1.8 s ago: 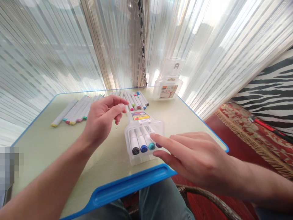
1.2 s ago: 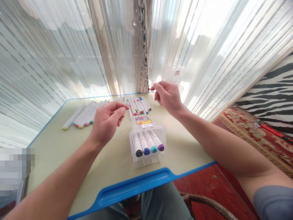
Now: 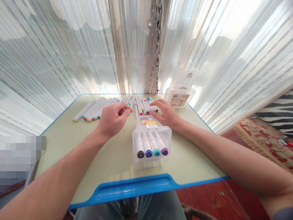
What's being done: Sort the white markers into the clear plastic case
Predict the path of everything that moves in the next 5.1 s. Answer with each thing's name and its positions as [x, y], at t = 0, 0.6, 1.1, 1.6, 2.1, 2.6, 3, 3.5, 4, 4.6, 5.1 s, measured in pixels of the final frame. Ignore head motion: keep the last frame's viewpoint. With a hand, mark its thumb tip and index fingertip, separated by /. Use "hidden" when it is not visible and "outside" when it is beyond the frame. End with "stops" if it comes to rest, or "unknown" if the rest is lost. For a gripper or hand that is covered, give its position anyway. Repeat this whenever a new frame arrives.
white marker with pink cap: [139, 106] [139, 106] [139, 106] [139, 106] [139, 106] [139, 106] [139, 106] [134, 113] [134, 113] [136, 107] [133, 97]
left hand: [129, 111]/[131, 115] [126, 111]/[128, 115] [127, 111]/[128, 116] [129, 112]/[130, 115] [128, 112]/[130, 114] [130, 107]/[133, 107] [138, 96]/[139, 94] [139, 103]/[140, 101] [137, 103]/[140, 99] [138, 100]/[138, 93] [135, 89]/[141, 87]
right hand: [151, 112]/[149, 107] [154, 106]/[149, 105] [152, 108]/[145, 106] [155, 108]/[146, 111] [152, 115]/[146, 108] [150, 115]/[145, 110] [148, 115]/[143, 111] [148, 115]/[144, 113] [153, 108]/[149, 106] [159, 104]/[155, 104] [154, 111]/[148, 110]

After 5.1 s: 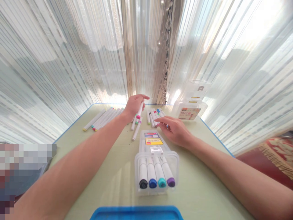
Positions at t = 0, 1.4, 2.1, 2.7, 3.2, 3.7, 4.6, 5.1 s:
white marker with pink cap: [140, 110] [159, 111] [151, 138] [152, 138] [149, 134] [147, 128] [150, 125] [148, 125]
left hand: [143, 101]/[149, 98] [150, 93]/[150, 95] [137, 117]/[141, 127] [139, 120]/[145, 133] [136, 119]/[144, 125] [133, 119]/[137, 121] [135, 116]/[138, 119] [136, 119]/[139, 119]
right hand: [162, 125]/[155, 123] [169, 117]/[169, 114] [181, 120]/[177, 132] [183, 117]/[182, 130] [181, 118]/[178, 126] [179, 115]/[177, 121] [176, 120]/[175, 117] [174, 118]/[174, 119]

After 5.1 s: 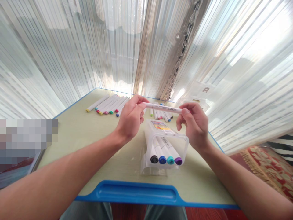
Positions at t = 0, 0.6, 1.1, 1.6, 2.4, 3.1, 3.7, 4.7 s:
white marker with pink cap: [163, 108] [164, 109] [159, 106] [158, 105] [184, 110] [167, 105] [165, 109] [165, 110]
left hand: [146, 105]/[149, 106] [147, 105]/[149, 106] [148, 102]/[149, 101] [154, 106]/[152, 86] [164, 116]/[163, 115] [148, 102]/[149, 103] [148, 104]/[152, 108] [148, 104]/[152, 109]
right hand: [182, 109]/[181, 110] [182, 109]/[180, 110] [176, 112]/[175, 112] [167, 119]/[165, 116] [171, 115]/[171, 111] [179, 107]/[177, 109] [179, 111]/[175, 109] [179, 111]/[176, 110]

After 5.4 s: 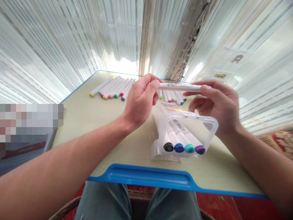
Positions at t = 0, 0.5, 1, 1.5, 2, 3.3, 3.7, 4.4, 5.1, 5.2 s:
left hand: [158, 81]/[163, 88] [159, 79]/[162, 87] [158, 79]/[162, 87] [158, 79]/[162, 88] [158, 80]/[163, 88] [158, 81]/[164, 87] [157, 82]/[164, 87] [156, 80]/[165, 87] [152, 85]/[159, 83] [152, 86]/[159, 83]

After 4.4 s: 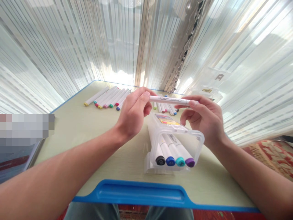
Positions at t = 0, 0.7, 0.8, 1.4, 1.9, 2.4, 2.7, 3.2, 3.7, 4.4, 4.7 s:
left hand: [150, 94]/[158, 100] [146, 99]/[152, 97] [146, 100]/[152, 97] stops

